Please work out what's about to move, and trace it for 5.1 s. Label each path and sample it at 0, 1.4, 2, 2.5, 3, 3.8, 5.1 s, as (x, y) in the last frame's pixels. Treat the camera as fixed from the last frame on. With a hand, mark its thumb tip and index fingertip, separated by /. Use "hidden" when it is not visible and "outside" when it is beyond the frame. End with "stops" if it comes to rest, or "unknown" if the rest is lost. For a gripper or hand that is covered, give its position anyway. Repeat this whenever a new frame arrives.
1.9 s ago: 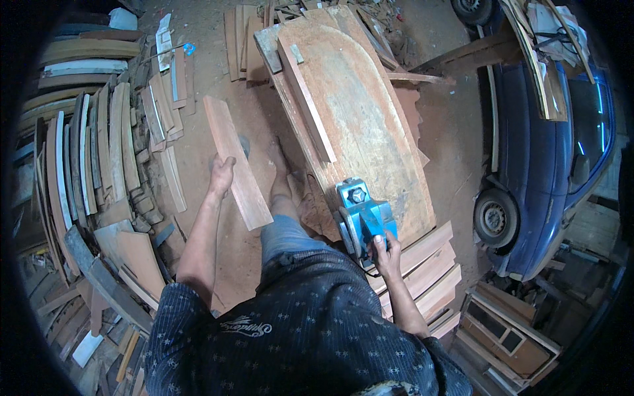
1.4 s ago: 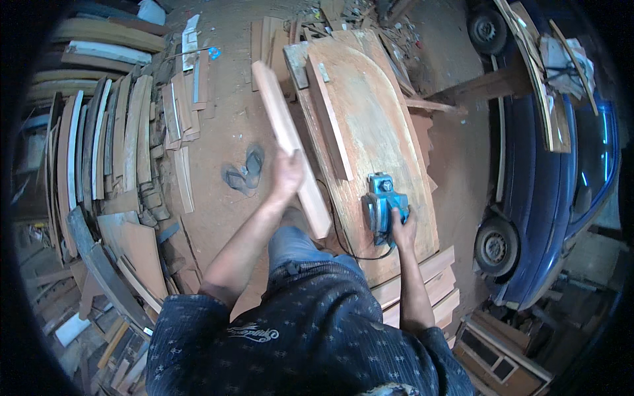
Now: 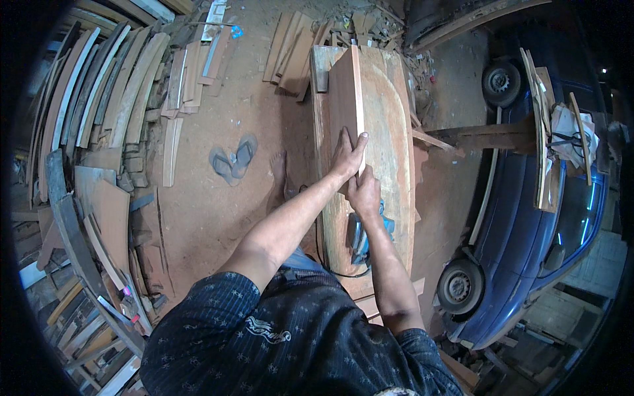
reddish wooden plank: (349, 109) (352, 120) (353, 123) (353, 123) (353, 123) (355, 120) (380, 63)
left hand: (365, 134)/(342, 129) (367, 160)/(341, 153) (335, 186)/(321, 179) (273, 209)/(260, 205) (282, 202)/(272, 197) (359, 149)/(358, 129) (386, 26)/(372, 28)
right hand: (354, 177)/(361, 173) (339, 194)/(347, 190) (334, 218)/(347, 208) (341, 248)/(345, 240) (339, 241)/(342, 234) (336, 194)/(342, 193) (386, 100)/(394, 109)

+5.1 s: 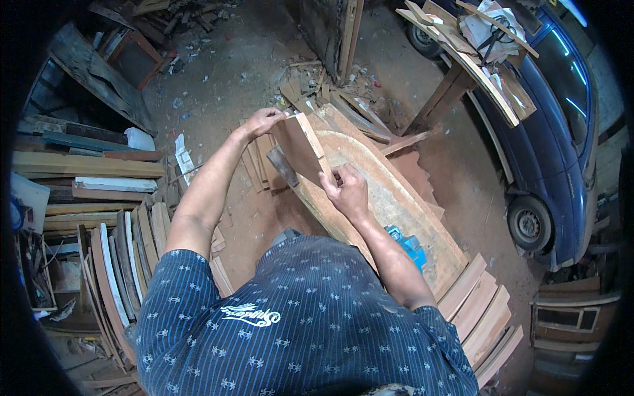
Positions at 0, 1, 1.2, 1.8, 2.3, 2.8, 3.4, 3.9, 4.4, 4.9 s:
reddish wooden plank: (303, 148) (294, 141) (293, 141) (292, 141) (293, 141) (308, 151) (248, 143) (300, 189) (322, 211) (338, 218)
left hand: (288, 114)/(283, 120) (276, 109)/(276, 115) (274, 108)/(274, 115) (275, 108)/(273, 118) (274, 109)/(274, 117) (286, 131)/(290, 120) (237, 143)/(239, 141) (271, 168)/(288, 169) (292, 194)/(311, 194) (298, 192)/(316, 190)
right hand: (322, 177)/(333, 176) (311, 164)/(323, 163) (310, 163)/(321, 163) (310, 163)/(322, 163) (310, 164)/(322, 164) (327, 180)/(337, 177) (351, 250)/(357, 246) (323, 231)/(323, 199) (345, 254)/(343, 226) (375, 272)/(381, 243)

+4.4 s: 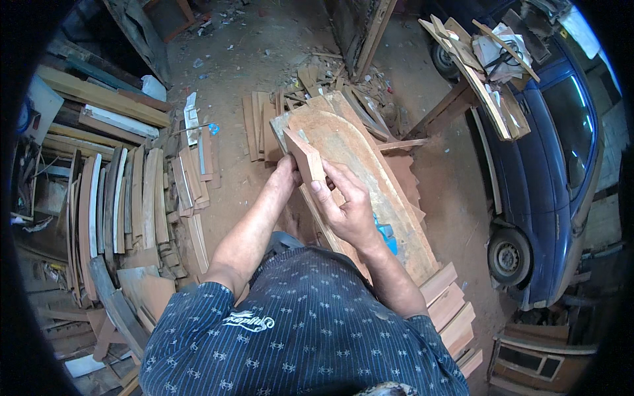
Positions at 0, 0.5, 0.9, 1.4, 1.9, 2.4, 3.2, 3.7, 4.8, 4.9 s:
blue electric hand planer: (385, 236) (385, 236) (385, 236) (385, 236) (376, 242) (377, 253) (337, 206) (310, 151) (287, 115) (286, 108)
reddish wooden plank: (307, 163) (320, 174) (317, 167) (309, 158) (316, 168) (313, 170) (309, 160) (292, 121) (318, 181) (316, 177)
left hand: (285, 153)/(302, 159) (291, 152)/(307, 156) (308, 159)/(309, 163) (310, 149)/(311, 155) (307, 148)/(307, 153) (296, 125)/(284, 111) (300, 130)/(292, 114) (292, 120)/(291, 114) (345, 220)/(324, 215) (346, 219)/(324, 214)
right hand: (316, 185)/(320, 160) (341, 218)/(353, 197) (335, 217)/(341, 215) (327, 205)/(334, 200) (374, 252)/(380, 246) (388, 265)/(384, 267) (343, 220)/(344, 220) (314, 145)/(316, 162) (292, 95)/(294, 110) (287, 87)/(291, 102)

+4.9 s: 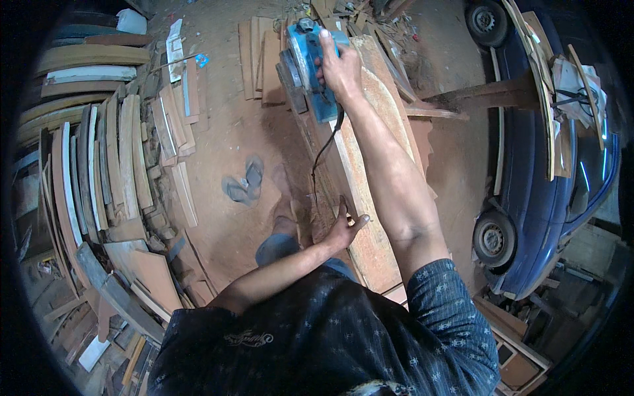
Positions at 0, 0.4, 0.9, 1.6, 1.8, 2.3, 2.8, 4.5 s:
blue electric hand planer: (313, 65) (328, 94) (370, 206) (393, 269) (396, 240) (399, 235) stops
reddish wooden plank: (337, 153) (343, 169) (336, 133) (344, 157) (355, 197) (352, 184) (331, 154) (338, 150)
left hand: (369, 217)/(340, 198) (359, 211)/(344, 198) (336, 105)/(334, 82) (339, 185)/(345, 161) (350, 203)/(350, 180) (340, 155)/(350, 150) (357, 160)/(333, 150) (358, 181)/(335, 170)
right hand: (321, 37)/(320, 55) (339, 69)/(334, 90) (379, 219)/(374, 221) (404, 279)/(397, 280) (403, 245)/(397, 251) (367, 231)/(374, 219) (355, 198)/(360, 188) (346, 213)/(352, 207)

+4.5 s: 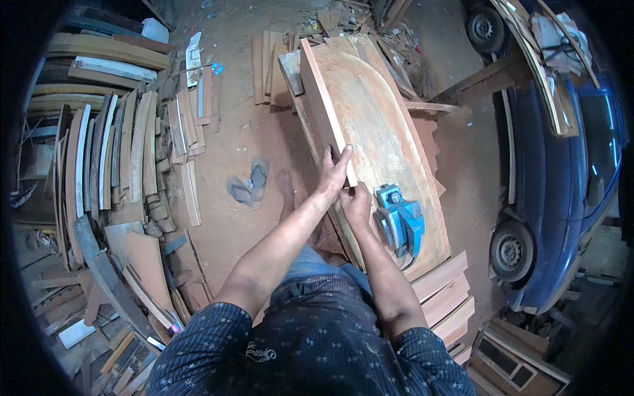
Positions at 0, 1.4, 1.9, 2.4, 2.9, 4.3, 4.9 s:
left hand: (349, 146)/(330, 146) (282, 206)/(273, 203) (292, 212)/(291, 211) (273, 235)/(268, 231) (286, 214)/(283, 205) (298, 212)/(301, 203) (283, 159)/(283, 156)
right hand: (341, 190)/(347, 184) (360, 241)/(365, 236) (347, 235)/(352, 229) (330, 215)/(335, 211) (303, 208)/(306, 204) (306, 218)/(309, 210) (300, 216)/(302, 207)

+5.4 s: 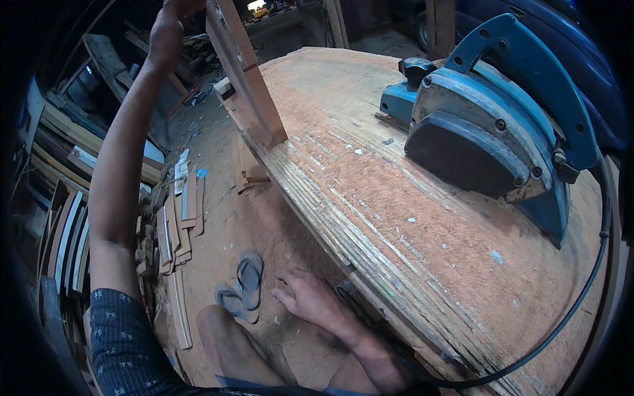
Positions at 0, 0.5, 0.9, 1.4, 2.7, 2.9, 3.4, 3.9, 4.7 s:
blue electric hand planer: (490, 121) (490, 121) (490, 121) (477, 132) (256, 28) (232, 27) (221, 49) (229, 40) (222, 41)
reddish wooden plank: (231, 40) (233, 50) (123, 98) (80, 326) (80, 316) (87, 321) (74, 313) (76, 303) (92, 335)
left hand: outside outside/(223, 17) (124, 15)/(125, 47) (35, 227)/(54, 271) (49, 200)/(56, 252) (55, 210)/(63, 263) (51, 199)/(58, 256) (56, 177)/(54, 235) (63, 214)/(65, 276)
right hand: (274, 291)/(280, 275) (277, 293)/(284, 276) (153, 346)/(182, 321) (498, 154)/(508, 134) (279, 4)/(298, 55) (249, 8)/(259, 46) (227, 30)/(235, 54) (240, 25)/(251, 55) (233, 23)/(241, 51)

